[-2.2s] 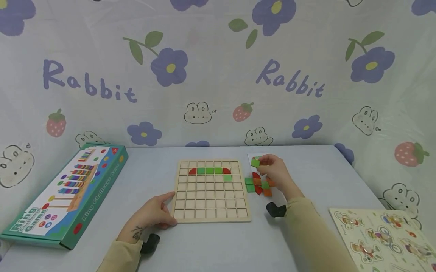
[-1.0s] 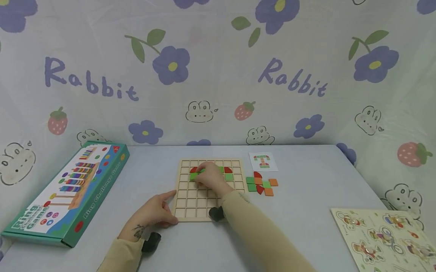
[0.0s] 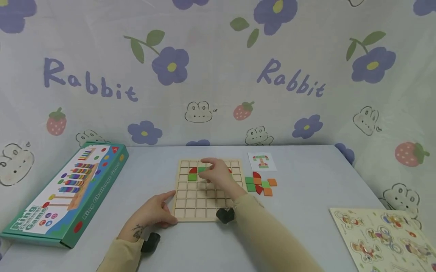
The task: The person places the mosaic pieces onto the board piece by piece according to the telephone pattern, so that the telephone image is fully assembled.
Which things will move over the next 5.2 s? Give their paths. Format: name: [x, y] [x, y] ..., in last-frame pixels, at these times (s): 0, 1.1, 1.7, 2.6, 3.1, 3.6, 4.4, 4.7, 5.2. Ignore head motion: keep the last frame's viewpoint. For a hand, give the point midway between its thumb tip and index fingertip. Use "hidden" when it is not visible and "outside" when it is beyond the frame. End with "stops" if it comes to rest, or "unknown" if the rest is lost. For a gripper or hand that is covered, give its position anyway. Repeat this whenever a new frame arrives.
orange square tile: [272, 182] [272, 182] [272, 182] [243, 167] [217, 171] [212, 176] stops
right hand: [206, 164] [274, 174] [273, 179] [246, 167] [220, 169] [216, 172] [216, 170] [228, 166] [257, 175]

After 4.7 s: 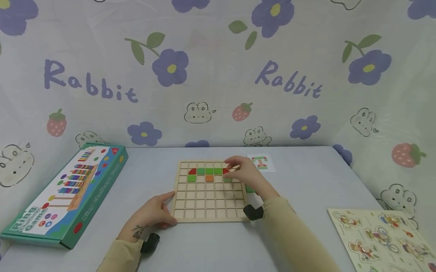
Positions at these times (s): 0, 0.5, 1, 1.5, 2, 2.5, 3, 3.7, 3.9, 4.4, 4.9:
orange square tile: [267, 193] [267, 193] [267, 193] [267, 193] [260, 187] [227, 180] [213, 184] [210, 185] stops
right hand: [227, 166] [256, 175] [268, 187] [268, 188] [261, 183] [232, 177] [218, 180] [217, 182] [217, 181] [236, 171] [258, 177]

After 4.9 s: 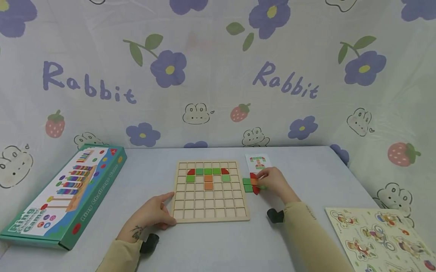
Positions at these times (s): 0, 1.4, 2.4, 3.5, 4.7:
orange square tile: [254, 181] [256, 182] [219, 182] [209, 194] [209, 195]
right hand: [257, 177] [258, 179] [223, 177] [214, 189] [254, 168]

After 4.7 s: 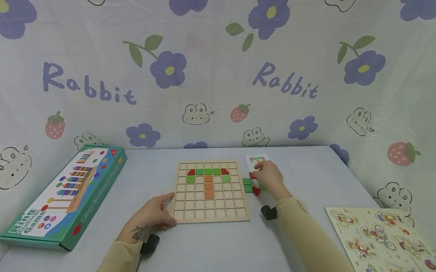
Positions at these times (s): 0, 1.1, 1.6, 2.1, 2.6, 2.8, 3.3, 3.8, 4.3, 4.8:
red quarter-circle tile: [252, 175] [251, 174] [229, 176] [218, 188] [217, 194] stops
right hand: [255, 168] [254, 172] [233, 174] [224, 184] [222, 189] [223, 189] [223, 189] [244, 176] [256, 185] [255, 184]

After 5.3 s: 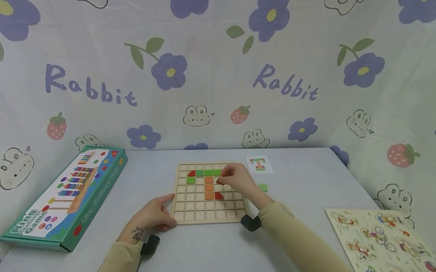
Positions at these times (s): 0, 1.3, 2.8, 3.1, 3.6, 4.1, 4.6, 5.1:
red quarter-circle tile: [219, 181] [199, 196] stops
light green square tile: [263, 187] [263, 187] [263, 187] [263, 187] [261, 186] [234, 184] [223, 202] [220, 204]
right hand: [224, 175] [204, 190] [266, 183] [265, 184] [263, 182] [238, 181] [227, 196] [225, 198]

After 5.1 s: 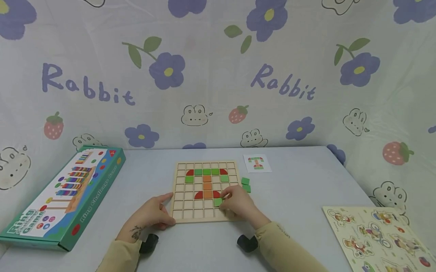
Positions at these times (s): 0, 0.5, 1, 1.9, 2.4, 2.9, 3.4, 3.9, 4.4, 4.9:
green square tile: [247, 188] [246, 188] [246, 188] [231, 181] [208, 195] [209, 202] stops
right hand: [223, 197] [241, 182] [250, 184] [235, 179] [214, 191] [214, 197] [214, 198] [236, 176] [248, 178] [248, 180]

